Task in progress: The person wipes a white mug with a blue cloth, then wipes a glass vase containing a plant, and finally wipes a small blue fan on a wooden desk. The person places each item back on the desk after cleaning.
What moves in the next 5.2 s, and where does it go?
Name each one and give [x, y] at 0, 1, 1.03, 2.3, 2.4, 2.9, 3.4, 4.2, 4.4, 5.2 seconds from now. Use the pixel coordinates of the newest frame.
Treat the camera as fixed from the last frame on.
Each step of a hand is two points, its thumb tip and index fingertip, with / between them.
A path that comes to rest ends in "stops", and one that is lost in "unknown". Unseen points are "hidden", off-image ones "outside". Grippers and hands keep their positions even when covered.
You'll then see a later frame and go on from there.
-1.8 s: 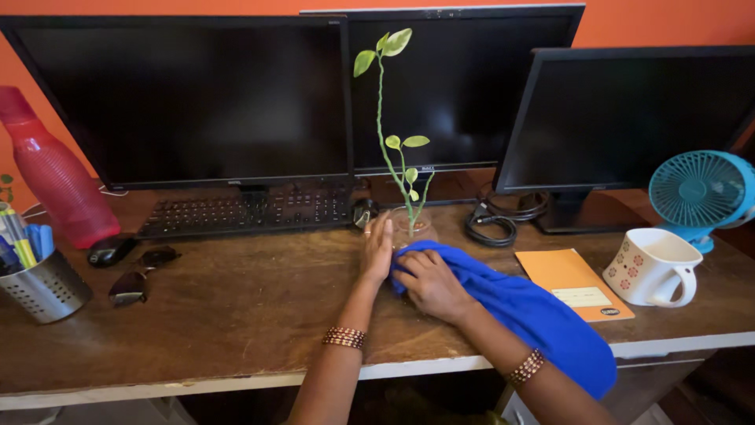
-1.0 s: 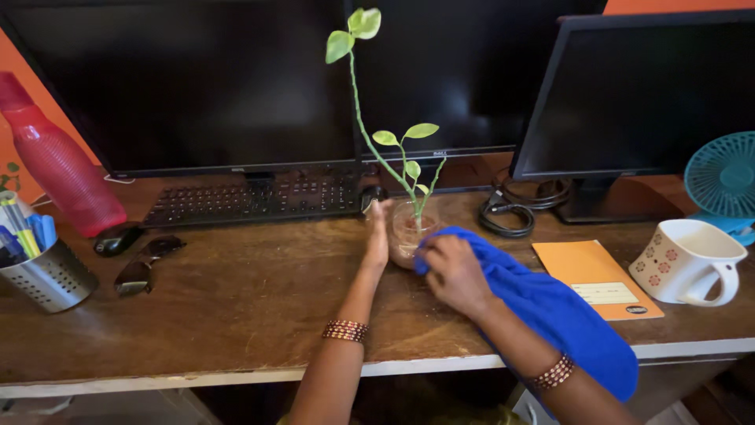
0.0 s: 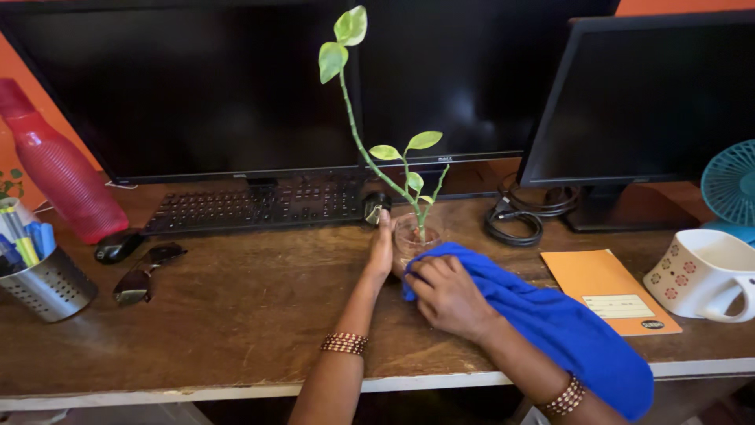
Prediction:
blue cloth: [549, 321] [548, 323] [548, 323] [555, 327] [561, 328] [566, 327] [557, 319] [546, 328] [526, 336] [516, 366]
glass vase with plant: [416, 238] [413, 251] [413, 251] [422, 249] stops
left hand: [380, 212]/[414, 218] [382, 216]/[407, 224] [382, 216]/[406, 224] [394, 215]/[413, 221] stops
right hand: [424, 296]/[411, 275] [434, 270]/[445, 232] [434, 270]/[446, 231] [447, 269]/[449, 258] [457, 260]/[460, 254] [453, 260]/[457, 241] [458, 230]/[449, 234] [448, 254]/[454, 239] [456, 228]/[444, 226] [460, 233]/[453, 234]

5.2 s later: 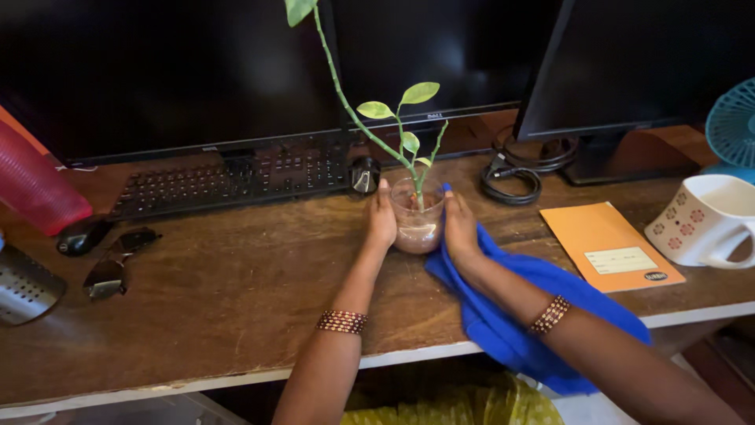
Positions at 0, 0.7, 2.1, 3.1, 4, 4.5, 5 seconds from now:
blue cloth: [513, 325] [503, 327] [498, 322] [505, 321] [509, 326] [495, 303] [504, 316]
left hand: [382, 182]/[395, 190] [385, 183]/[398, 189] [384, 183]/[390, 184] [386, 183]/[388, 185] [387, 180]/[414, 187] [374, 185]/[377, 196] [389, 183]/[394, 189]
right hand: [451, 195]/[443, 197] [453, 191]/[442, 190] [449, 183]/[440, 189] [454, 184]/[443, 187] [434, 187]/[428, 191] [442, 164]/[433, 167] [442, 189]/[436, 187]

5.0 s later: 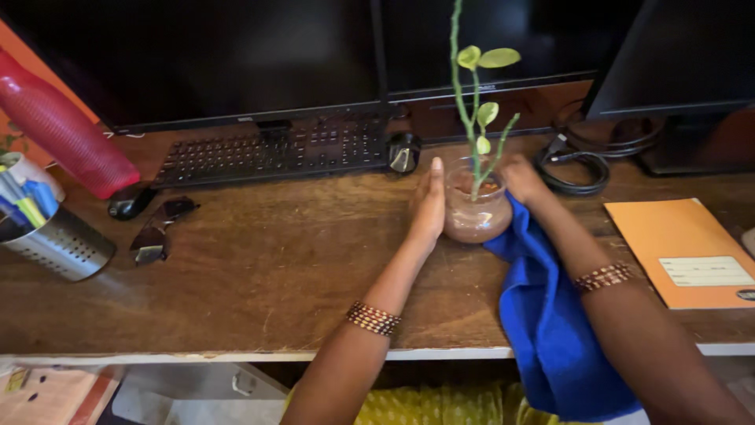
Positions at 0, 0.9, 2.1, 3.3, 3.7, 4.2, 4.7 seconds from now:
glass vase with plant: [477, 203] [490, 202] [481, 198] [486, 206] [491, 207] stops
left hand: [434, 163]/[438, 169] [456, 165]/[444, 156] [422, 163]/[406, 153] [444, 174]/[423, 166] [447, 172]/[430, 165] [449, 173]/[425, 162] [453, 176]/[440, 168]
right hand: [491, 170]/[484, 168] [498, 157]/[486, 164] [494, 159]/[481, 163] [497, 154]/[482, 161] [514, 140]/[494, 154] [510, 145]/[495, 157] [502, 154]/[485, 161]

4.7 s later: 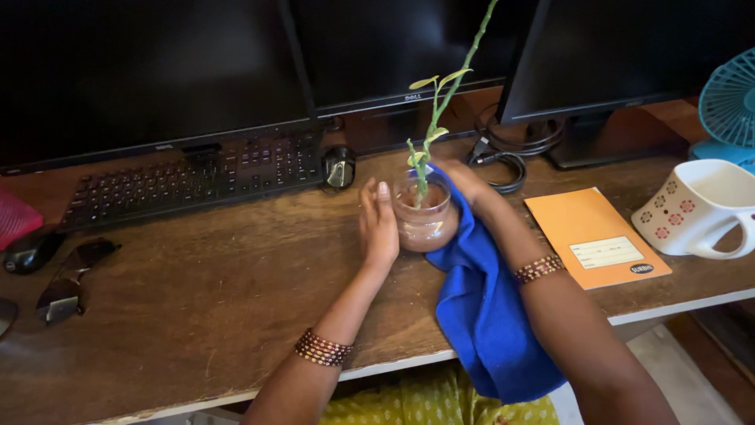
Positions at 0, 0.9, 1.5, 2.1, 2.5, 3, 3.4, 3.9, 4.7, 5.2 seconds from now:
right hand: [428, 160]/[414, 167] [429, 154]/[414, 172] [438, 148]/[423, 163] [429, 161]/[419, 167] [438, 149]/[423, 163] [427, 166]/[421, 172] [431, 142]/[417, 169] [431, 154]/[418, 173] [438, 136]/[419, 167] [429, 161]/[420, 168]

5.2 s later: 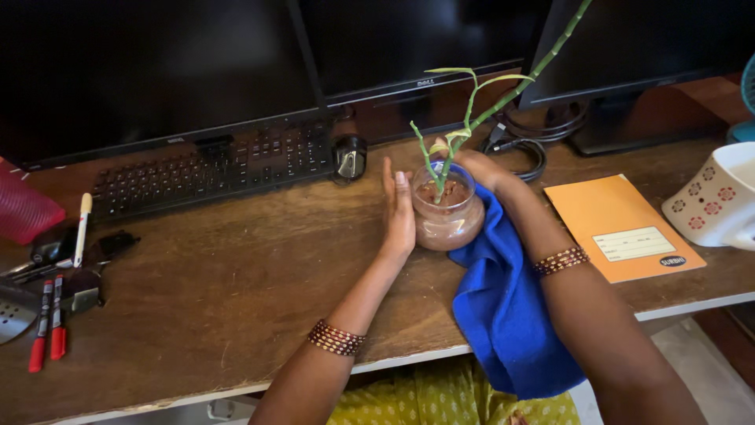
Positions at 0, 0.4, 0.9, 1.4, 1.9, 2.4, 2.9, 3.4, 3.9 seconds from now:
glass vase with plant: [447, 211] [447, 212] [451, 213] [452, 213] [449, 216] [449, 214] [427, 205] [409, 195] [402, 188]
left hand: [398, 176]/[384, 157] [398, 174]/[384, 154] [411, 183]/[380, 165] [410, 180]/[385, 160] [455, 204]/[389, 149] [475, 212]/[396, 148] [448, 193]/[366, 146] [429, 180]/[342, 143] [426, 178]/[338, 140]
right hand: [443, 149]/[433, 156] [445, 139]/[433, 158] [455, 129]/[444, 149] [447, 166]/[437, 174] [443, 169]/[438, 175] [444, 171]/[438, 175] [438, 183]/[428, 171] [429, 158]/[415, 167] [434, 146]/[415, 153]

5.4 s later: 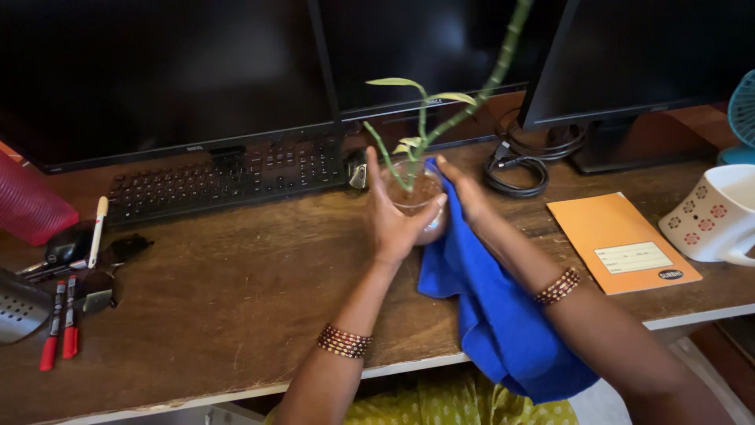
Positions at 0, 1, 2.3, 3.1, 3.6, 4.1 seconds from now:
blue cloth: [495, 295] [495, 305] [491, 302] [498, 274] [494, 280] [502, 282]
left hand: [443, 201]/[366, 150] [451, 211]/[379, 155] [427, 203]/[369, 149] [430, 208]/[365, 147] stops
right hand: [440, 160]/[421, 171] [436, 177]/[424, 180] [439, 174]/[427, 179] [462, 140]/[460, 142] [435, 177]/[426, 173] [537, 179]/[520, 185]

